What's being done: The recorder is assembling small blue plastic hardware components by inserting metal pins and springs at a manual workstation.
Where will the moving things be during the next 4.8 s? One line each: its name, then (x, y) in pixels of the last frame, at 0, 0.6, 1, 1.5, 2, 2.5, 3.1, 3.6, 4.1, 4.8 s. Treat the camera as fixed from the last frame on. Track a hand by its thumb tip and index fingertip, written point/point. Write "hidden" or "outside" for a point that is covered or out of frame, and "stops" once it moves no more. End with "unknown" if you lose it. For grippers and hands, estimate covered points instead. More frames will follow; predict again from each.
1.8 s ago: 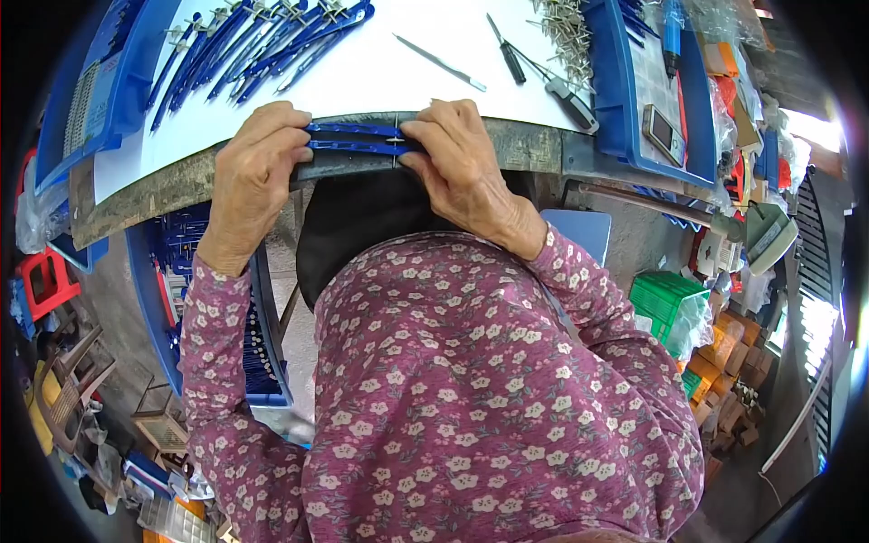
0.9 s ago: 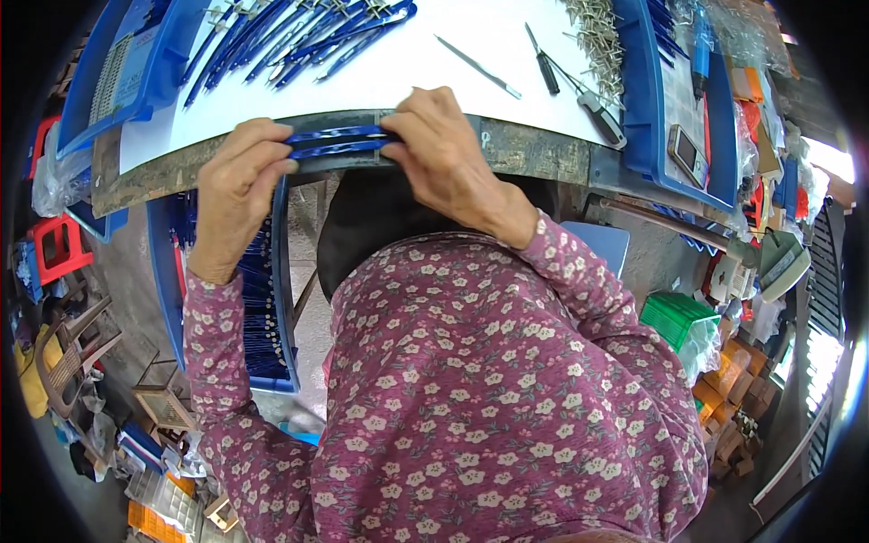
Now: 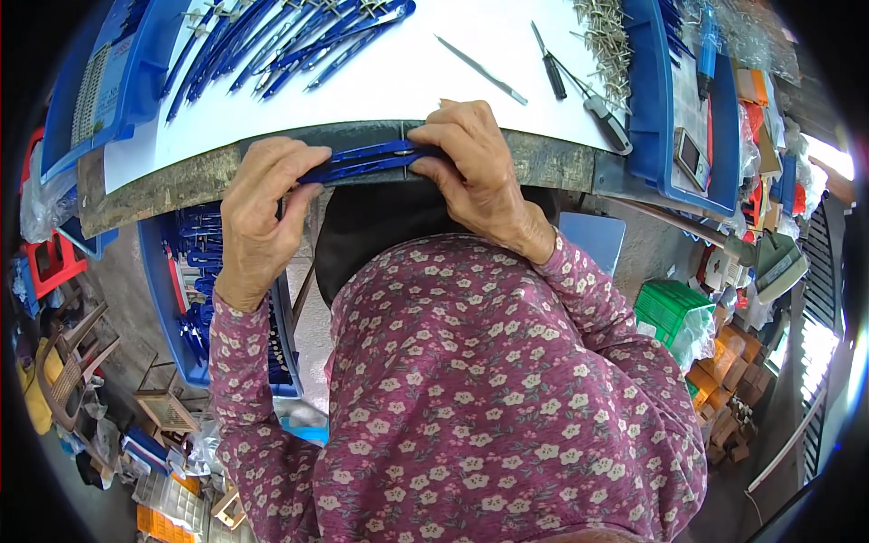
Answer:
blue two-armed compass frame with metal cross pin: (367, 160) (387, 189) (441, 155) (524, 103) (523, 108) (521, 111) (494, 105) (428, 118) (438, 122) (350, 159)
left hand: (309, 183)/(321, 151) (390, 241)/(374, 200) (456, 214)/(447, 189) (531, 167)/(519, 148) (531, 169)/(522, 150) (530, 167)/(521, 151) (499, 164)/(495, 142) (426, 173)/(429, 154) (438, 168)/(440, 149) (306, 173)/(319, 178)
right hand: (419, 165)/(414, 135) (422, 151)/(413, 126) (471, 125)/(461, 104) (540, 93)/(521, 55) (523, 85)/(520, 77) (519, 66)/(509, 90) (542, 64)/(504, 109) (479, 87)/(447, 91) (452, 109)/(437, 93) (411, 160)/(392, 122)

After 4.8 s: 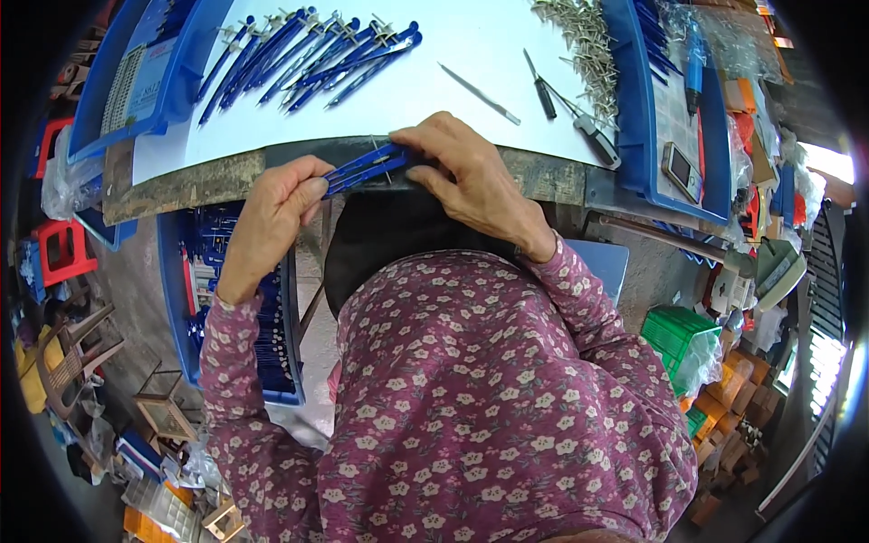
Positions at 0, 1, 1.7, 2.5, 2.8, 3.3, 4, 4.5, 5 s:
blue two-armed compass frame with metal cross pin: (361, 170) (289, 178) (400, 161) (401, 162) (369, 163) (347, 172) stops
left hand: (322, 179)/(333, 186) (256, 194)/(254, 170) (357, 169)/(363, 143) (364, 174)/(368, 150) (332, 178)/(332, 157) (309, 188)/(311, 170) (300, 185)/(303, 166) stops
right hand: (415, 174)/(399, 138) (333, 186)/(329, 164) (439, 179)/(438, 148) (448, 178)/(435, 141) (420, 180)/(406, 144) (398, 171)/(393, 159) (395, 179)/(388, 158) (394, 189)/(387, 156) (393, 193)/(386, 157)

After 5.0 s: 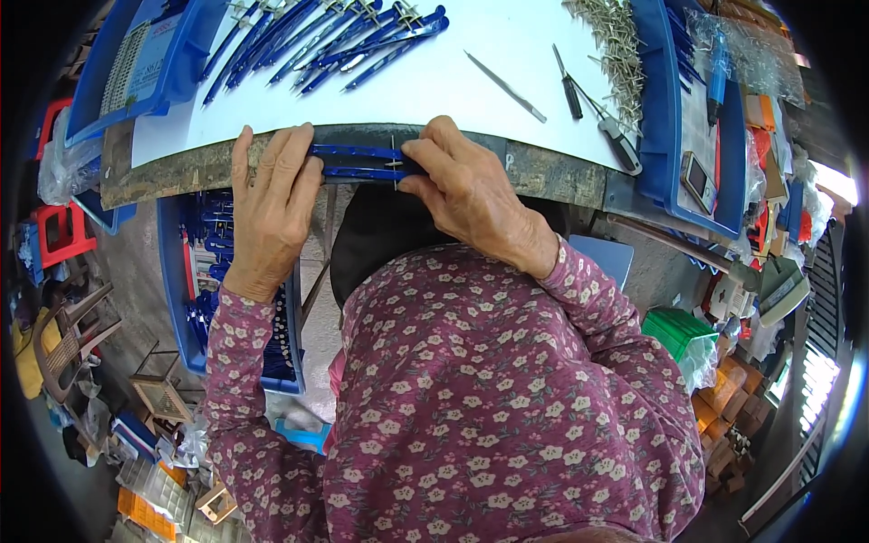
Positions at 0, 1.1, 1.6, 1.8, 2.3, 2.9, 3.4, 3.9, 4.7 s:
blue two-armed compass frame with metal cross pin: (360, 163) (352, 160) (321, 152) (362, 153) (324, 152) (415, 156) (455, 135) (537, 128) (558, 120)
left hand: (308, 176)/(312, 156) (296, 176)/(302, 153) (269, 173)/(276, 152) (309, 169)/(314, 148) (269, 172)/(278, 152) (362, 171)/(367, 150) (398, 164)/(405, 145) (484, 169)/(487, 151) (564, 104)/(560, 78)
right hand: (410, 184)/(406, 146) (402, 185)/(400, 143) (370, 172)/(364, 139) (411, 174)/(410, 142) (374, 178)/(370, 137) (462, 179)/(462, 136) (509, 146)/(517, 112) (550, 131)/(526, 127) (570, 135)/(548, 119)

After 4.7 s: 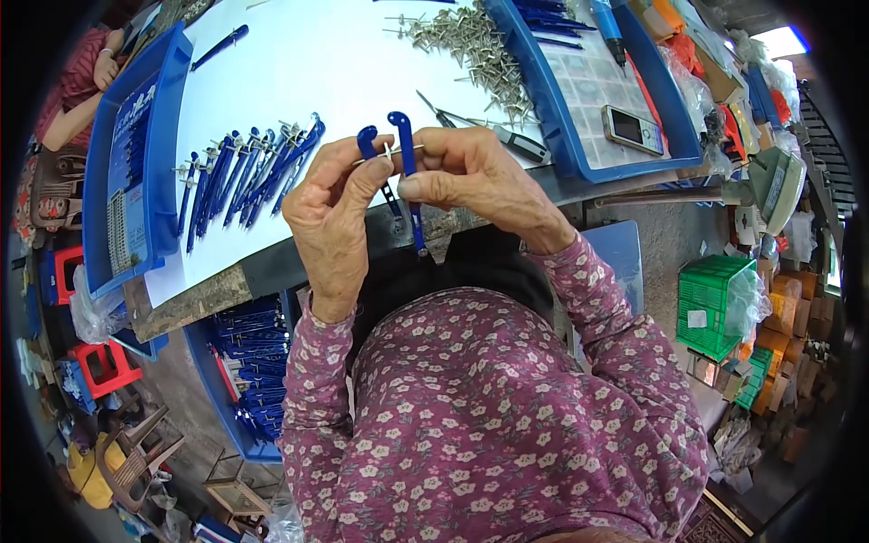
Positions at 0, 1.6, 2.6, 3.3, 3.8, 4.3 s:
blue two-armed compass frame with metal cross pin: (395, 176) (460, 128) (440, 147) (420, 156) (418, 155) (412, 160)
left hand: (388, 163)/(382, 141) (444, 147)/(436, 122) (431, 128)/(430, 111) (401, 131)/(406, 109) (419, 145)/(409, 104) (416, 171)/(406, 130)
right hand: (403, 185)/(396, 177) (494, 88)/(477, 70) (517, 182)/(444, 202) (445, 191)/(439, 205) (428, 185)/(441, 223) (424, 189)/(431, 227)

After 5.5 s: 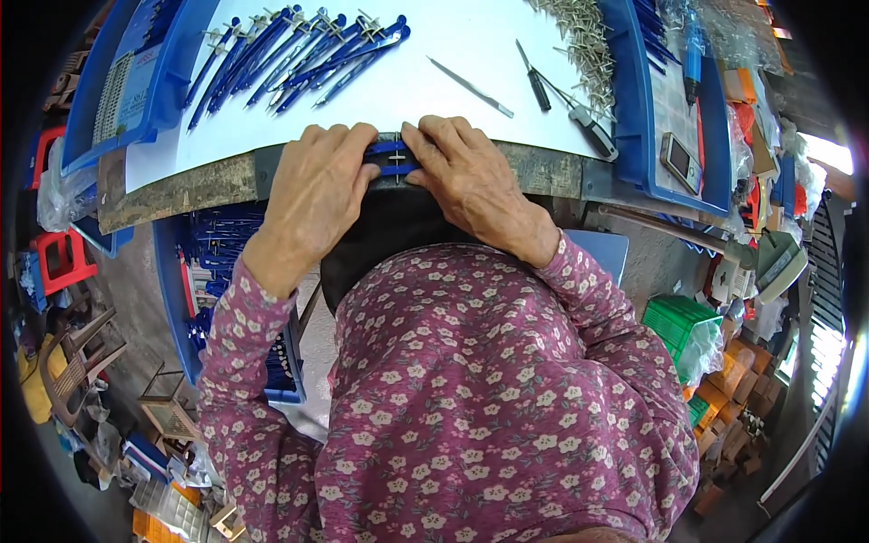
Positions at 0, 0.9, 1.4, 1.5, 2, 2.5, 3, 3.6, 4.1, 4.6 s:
blue two-armed compass frame with metal cross pin: (384, 157) (366, 158) (367, 159) (367, 159) (366, 162) (320, 176) (337, 170) (393, 157) (261, 189) (388, 166)
left hand: (361, 168)/(370, 137) (326, 183)/(326, 166) (329, 181)/(328, 165) (328, 181)/(330, 164) (333, 182)/(329, 171) (273, 193)/(275, 178) (298, 186)/(301, 171) (348, 169)/(356, 152) (231, 216)/(231, 200) (346, 182)/(355, 162)
right hand: (418, 180)/(405, 131) (421, 175)/(411, 127) (420, 175)/(413, 133) (418, 176)/(413, 135) (414, 178)/(406, 141) (360, 193)/(365, 168) (381, 179)/(367, 155) (438, 179)/(429, 147) (305, 196)/(292, 170) (433, 179)/(425, 150)

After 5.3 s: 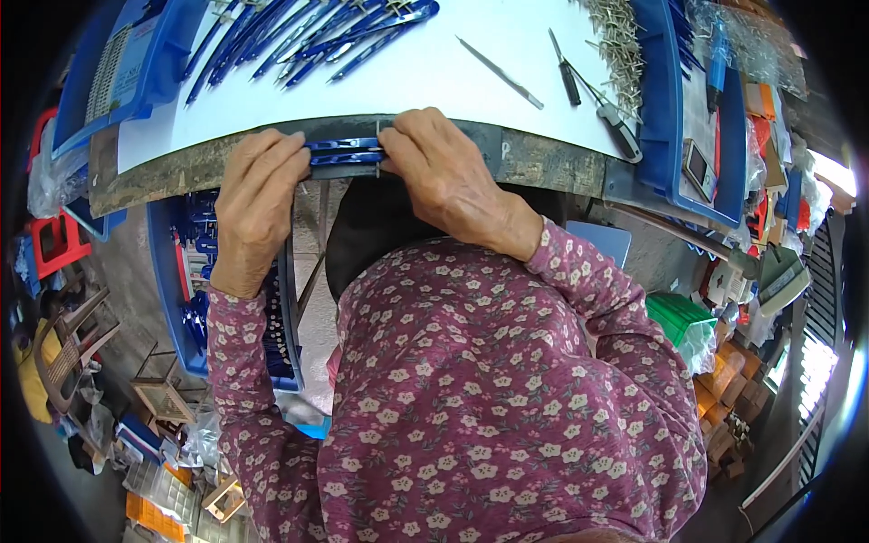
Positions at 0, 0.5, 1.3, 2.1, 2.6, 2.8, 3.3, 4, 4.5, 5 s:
blue two-armed compass frame with metal cross pin: (342, 151) (323, 156) (363, 193) (492, 93) (407, 121) (343, 139) (299, 149) (401, 140) (295, 143) (433, 142)
left hand: (295, 170)/(301, 152) (284, 177)/(289, 145) (370, 217)/(360, 198) (498, 127)/(487, 96) (370, 152)/(381, 125) (315, 154)/(328, 134) (269, 170)/(262, 142) (356, 153)/(362, 120) (255, 171)/(257, 136) (389, 163)/(392, 123)
right hand: (396, 166)/(384, 139) (376, 162)/(364, 136) (379, 138)/(351, 117) (548, 51)/(515, 29) (456, 114)/(434, 77) (398, 144)/(380, 113) (356, 152)/(353, 134) (449, 160)/(443, 125) (356, 157)/(346, 126) (473, 165)/(469, 124)

